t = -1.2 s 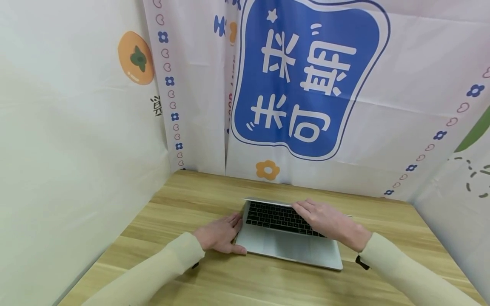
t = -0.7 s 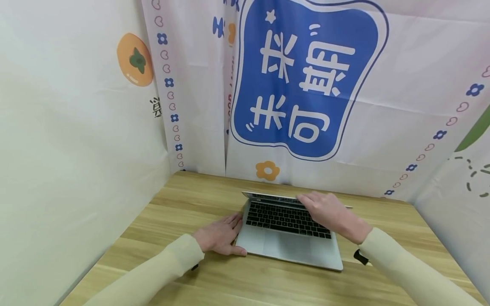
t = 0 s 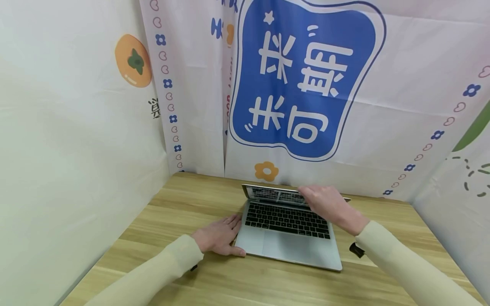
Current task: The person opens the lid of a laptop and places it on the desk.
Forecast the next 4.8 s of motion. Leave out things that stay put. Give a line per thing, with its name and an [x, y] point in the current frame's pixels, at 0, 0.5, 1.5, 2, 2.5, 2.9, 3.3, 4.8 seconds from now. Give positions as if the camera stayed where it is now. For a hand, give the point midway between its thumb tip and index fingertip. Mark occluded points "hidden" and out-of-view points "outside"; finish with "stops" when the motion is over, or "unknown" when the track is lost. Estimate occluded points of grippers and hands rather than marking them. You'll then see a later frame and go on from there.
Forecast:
silver laptop: [290, 224] [291, 222] [290, 217] [290, 215] stops
right hand: [295, 194] [294, 190] [297, 177] [298, 172] [303, 170] [304, 169] [306, 166] [316, 161]

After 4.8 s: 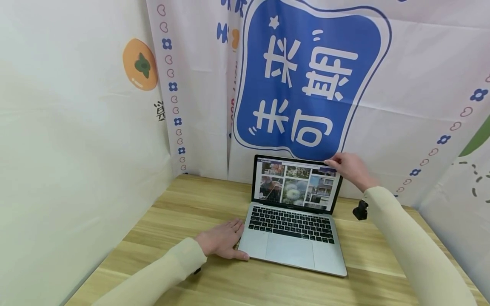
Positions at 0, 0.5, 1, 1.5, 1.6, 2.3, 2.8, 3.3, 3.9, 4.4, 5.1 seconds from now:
right hand: [320, 165] [322, 164] [323, 163] [323, 162] [324, 162] [326, 163] [328, 162] [331, 161] [335, 162] [336, 167] [337, 176]

